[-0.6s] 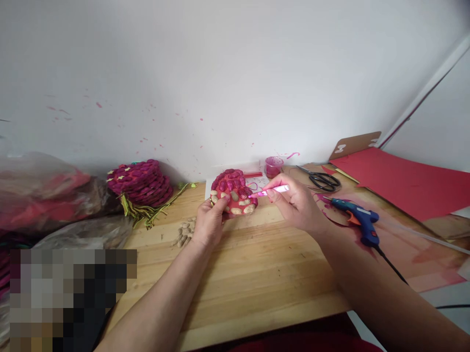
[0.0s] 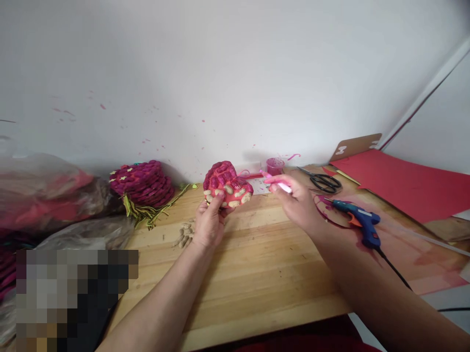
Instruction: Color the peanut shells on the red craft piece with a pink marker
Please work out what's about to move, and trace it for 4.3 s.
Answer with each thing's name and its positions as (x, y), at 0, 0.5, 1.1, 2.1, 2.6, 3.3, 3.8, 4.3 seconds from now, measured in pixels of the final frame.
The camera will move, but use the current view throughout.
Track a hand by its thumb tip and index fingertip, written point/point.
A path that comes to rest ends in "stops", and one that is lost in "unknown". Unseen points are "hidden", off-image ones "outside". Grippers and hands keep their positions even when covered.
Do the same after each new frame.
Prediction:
red craft piece with peanut shells: (227, 186) (225, 181) (225, 182) (235, 192) (233, 191) (236, 193) (241, 200) (243, 205)
pink and white marker: (278, 184) (266, 197) (270, 194) (279, 155) (276, 158) (281, 180) (272, 198) (269, 199)
left hand: (227, 190)/(222, 192) (225, 188)/(222, 190) (223, 189)/(220, 192) (238, 196)/(235, 199) (234, 194)/(232, 198) (237, 196)/(234, 200) (240, 197)/(239, 204) (244, 199)/(241, 207)
right hand: (270, 185)/(265, 184) (251, 204)/(255, 205) (261, 198)/(258, 197) (276, 154)/(277, 157) (269, 160)/(274, 164) (281, 171)/(283, 174) (270, 196)/(272, 197) (267, 197)/(269, 199)

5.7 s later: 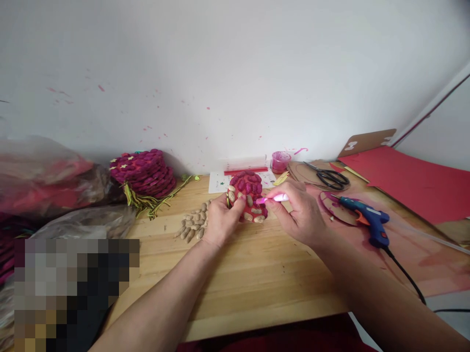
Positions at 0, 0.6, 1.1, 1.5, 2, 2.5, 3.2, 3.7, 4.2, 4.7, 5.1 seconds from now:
pink and white marker: (272, 198) (271, 200) (272, 197) (277, 193) (277, 192) (283, 188) (278, 189) (280, 191) (277, 194) (282, 191) (282, 189)
right hand: (267, 198)/(269, 201) (266, 200)/(269, 203) (269, 198)/(271, 201) (275, 192)/(276, 196) (278, 190)/(279, 193) (283, 185)/(284, 187) (279, 188)/(281, 191) (280, 188)/(281, 189) (278, 190)/(279, 193) (280, 187)/(282, 191) (283, 186)/(285, 190)

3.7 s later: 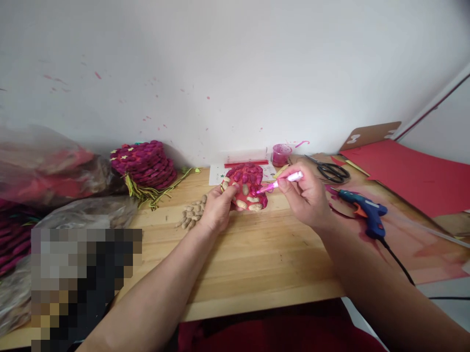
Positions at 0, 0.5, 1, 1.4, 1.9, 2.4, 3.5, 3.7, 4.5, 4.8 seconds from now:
red craft piece with peanut shells: (245, 188) (247, 188) (247, 186) (248, 187) (248, 186) (247, 188) (247, 186) (246, 185) (247, 178) (248, 178)

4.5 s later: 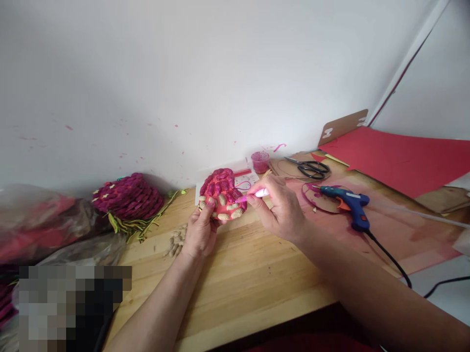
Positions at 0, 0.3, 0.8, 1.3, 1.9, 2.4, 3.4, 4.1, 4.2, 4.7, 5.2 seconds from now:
pink and white marker: (252, 197) (252, 195) (253, 193) (253, 193) (247, 198) (249, 193) (245, 194) (245, 194) (245, 194) (239, 205) (239, 205)
left hand: (218, 199)/(217, 202) (218, 199)/(217, 203) (219, 200)/(217, 206) (220, 199)/(218, 206) (221, 200)/(220, 200) (221, 201)/(220, 202) (222, 203)/(223, 208) (223, 204)/(224, 212) (223, 204)/(224, 212) stops
right hand: (250, 194)/(252, 198) (250, 193)/(252, 196) (251, 191)/(254, 193) (252, 191)/(253, 194) (246, 197)/(247, 200) (246, 193)/(248, 197) (244, 194)/(244, 197) (244, 193)/(245, 197) (244, 194)/(244, 197) (237, 206)/(237, 209) (237, 205)/(237, 208)

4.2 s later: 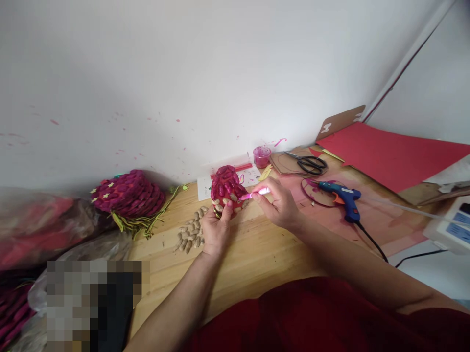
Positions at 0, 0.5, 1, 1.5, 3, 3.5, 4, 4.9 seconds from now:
pink and white marker: (255, 194) (248, 203) (248, 203) (249, 202) (277, 154) (263, 145) stops
left hand: (231, 201)/(230, 207) (229, 200)/(229, 207) (226, 200)/(227, 205) (228, 200)/(228, 206) (232, 200)/(232, 206) (233, 201)/(233, 204) (231, 198)/(231, 201) (222, 196)/(227, 206)
right hand: (253, 193)/(254, 196) (247, 204)/(247, 207) (246, 204)/(247, 207) (247, 202)/(248, 205) (275, 152)/(278, 151) (260, 150)/(263, 150) (260, 149)/(264, 149) (259, 146)/(265, 150)

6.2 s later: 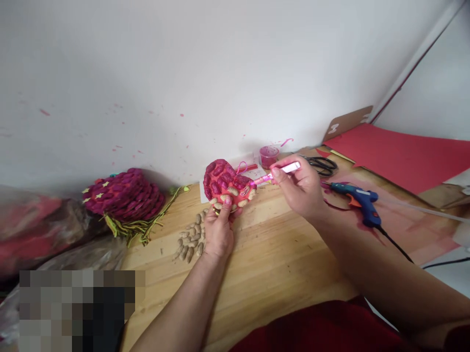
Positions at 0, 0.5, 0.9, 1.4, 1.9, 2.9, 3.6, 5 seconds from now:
pink and white marker: (275, 173) (270, 178) (268, 181) (266, 182) (265, 185) (261, 187) (264, 186) (265, 184)
right hand: (271, 170)/(274, 170) (267, 174)/(271, 176) (266, 176)/(271, 179) (262, 179)/(267, 183) (261, 184)/(264, 187) (259, 188)/(260, 192) (258, 190)/(262, 192) (261, 184)/(264, 187)

